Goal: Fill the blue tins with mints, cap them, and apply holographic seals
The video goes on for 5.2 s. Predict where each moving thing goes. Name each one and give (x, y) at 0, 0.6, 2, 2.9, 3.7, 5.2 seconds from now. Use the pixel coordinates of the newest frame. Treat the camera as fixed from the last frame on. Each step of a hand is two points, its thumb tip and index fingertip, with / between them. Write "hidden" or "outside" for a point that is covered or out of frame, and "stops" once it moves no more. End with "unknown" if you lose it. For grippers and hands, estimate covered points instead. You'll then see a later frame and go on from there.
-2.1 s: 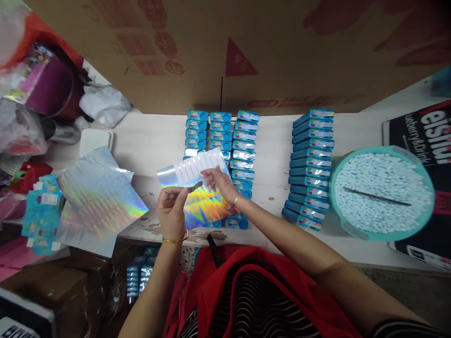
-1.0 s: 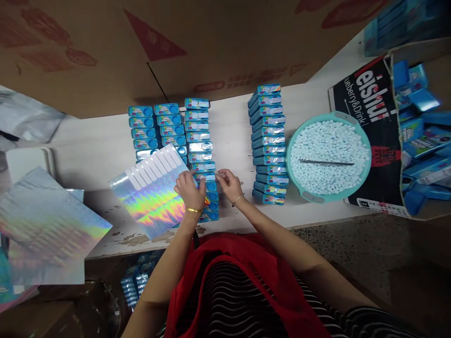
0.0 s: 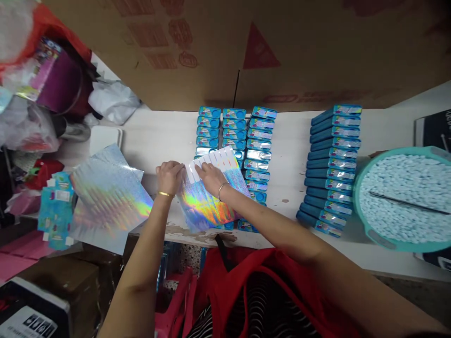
holographic seal strip: hidden (198, 197) (257, 183) stops
holographic seal strip: hidden hidden hidden hidden (226, 209) (257, 194)
left hand: (183, 170)/(186, 168) (194, 200)/(188, 202) (245, 200)/(252, 191) (175, 172)/(180, 168) (217, 208)/(212, 210) (247, 211)/(254, 203)
right hand: (206, 176)/(195, 167) (216, 178)/(206, 182) (275, 203)/(266, 191) (183, 164)/(183, 165) (240, 205)/(232, 210) (274, 213)/(266, 198)

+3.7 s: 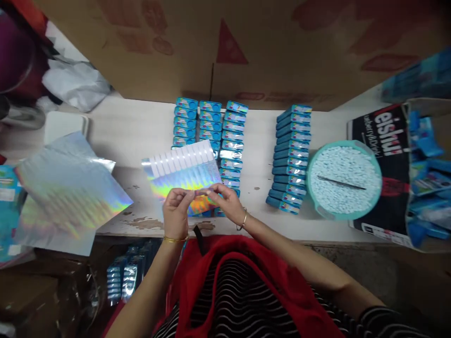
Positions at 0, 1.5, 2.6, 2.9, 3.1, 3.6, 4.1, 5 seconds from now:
holographic sticker sheet: (183, 176) (183, 176) (190, 183) (186, 183) (183, 183) (192, 176) stops
holographic seal strip: (201, 192) (232, 183) stops
holographic seal strip: hidden hidden hidden (143, 186) (153, 190) (240, 207) (238, 202) (233, 199)
left hand: (193, 192)/(188, 195) (222, 199)/(230, 192) (151, 168)/(154, 166) (145, 188)/(143, 190) (144, 197)/(138, 200) (236, 207)/(227, 209) (232, 200)/(228, 203) (222, 207)/(229, 198)
right hand: (214, 187)/(208, 195) (247, 200)/(240, 187) (167, 166)/(164, 159) (167, 166)/(163, 158) (171, 169)/(168, 166) (259, 202)/(253, 208) (247, 201)/(248, 208) (245, 208)/(239, 197)

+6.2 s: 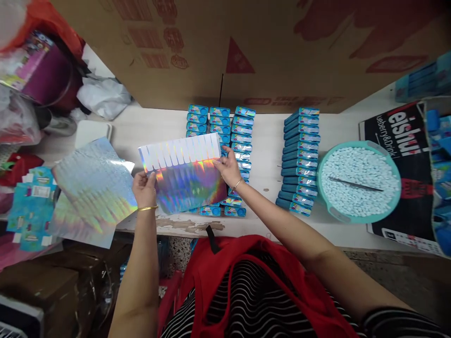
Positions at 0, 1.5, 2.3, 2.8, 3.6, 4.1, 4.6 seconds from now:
holographic sticker sheet: (185, 173) (164, 243) (188, 197) (192, 177) (195, 172) stops
holographic seal strip: hidden hidden hidden hidden (239, 195) (245, 210) (240, 208)
left hand: (154, 173)/(149, 173) (109, 204)/(104, 210) (188, 173)/(186, 174) (209, 149)/(212, 149) (232, 195)/(223, 197) (236, 208)/(234, 210) (236, 206)/(232, 207)

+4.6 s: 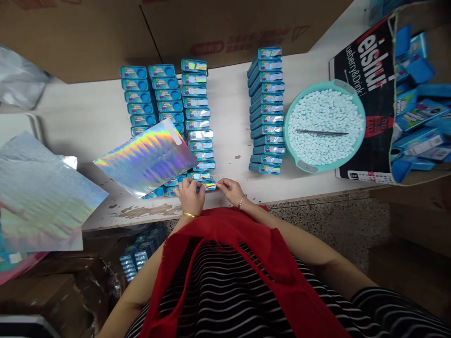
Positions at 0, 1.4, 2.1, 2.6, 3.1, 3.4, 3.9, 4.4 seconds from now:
row of blue tins: (199, 125) (195, 133) (200, 138) (198, 135) (210, 137) (212, 137) (217, 138) (224, 138)
left hand: (203, 185)/(199, 186) (208, 179)/(214, 163) (223, 176)/(231, 161) (209, 141)/(185, 129) (217, 148)/(201, 130) (233, 187)/(226, 157) (238, 184)/(236, 157) (241, 165)/(236, 141)
right hand: (217, 184)/(217, 187) (171, 87)/(174, 66) (176, 89)/(177, 70) (176, 88)/(176, 68) (176, 89)/(176, 68) (171, 109)/(172, 82) (182, 103)/(179, 84) (199, 98)/(204, 74)

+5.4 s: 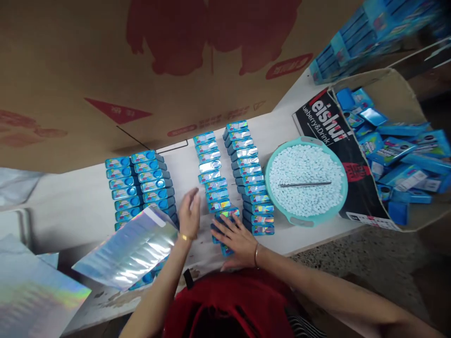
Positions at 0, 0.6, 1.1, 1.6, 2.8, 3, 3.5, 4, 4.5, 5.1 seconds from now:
holographic sticker sheet: (129, 249) (141, 258) (142, 267) (154, 276) (155, 275) (155, 275) (155, 275) (155, 275) (159, 273) (160, 268)
holographic seal strip: hidden hidden hidden hidden (137, 179) (139, 161) (147, 160) stops
left hand: (197, 195)/(198, 187) (129, 235)/(134, 230) (147, 234)/(151, 230) (166, 238)/(170, 233) (128, 180)/(126, 184) (131, 162)/(130, 166) (139, 162)/(136, 161) (140, 184)/(145, 178) (159, 244)/(162, 244) (166, 267)/(172, 261)
right hand: (220, 260)/(209, 226) (157, 237)/(166, 208) (156, 234)/(163, 234) (172, 234)/(178, 238) (147, 176)/(153, 185) (151, 158)/(155, 166) (157, 158)/(158, 162) (163, 177)/(160, 171) (169, 236)/(174, 240) (174, 226)/(176, 230)

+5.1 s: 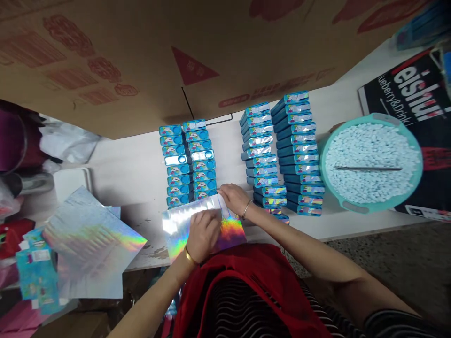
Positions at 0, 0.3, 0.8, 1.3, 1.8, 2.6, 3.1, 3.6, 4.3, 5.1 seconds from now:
holographic seal strip: hidden (208, 185) (199, 138) (197, 135) stops
holographic seal strip: hidden hidden hidden hidden hidden hidden (208, 166) (205, 138) (203, 142) (199, 143)
left hand: (218, 223)/(223, 219) (200, 186)/(195, 189) (190, 138)/(188, 141) (192, 135)/(189, 135) (194, 151)/(198, 145) (211, 221)/(216, 219) (199, 165)/(192, 170) (197, 137)/(193, 143) (196, 144)/(195, 147) (202, 188)/(201, 179)
right hand: (219, 191)/(219, 196) (226, 184)/(215, 182) (210, 135)/(212, 143) (207, 133)/(207, 138) (214, 148)/(208, 144) (219, 195)/(220, 201) (219, 167)/(217, 172) (225, 128)/(215, 142) (213, 141)/(214, 147) (212, 184)/(212, 184)

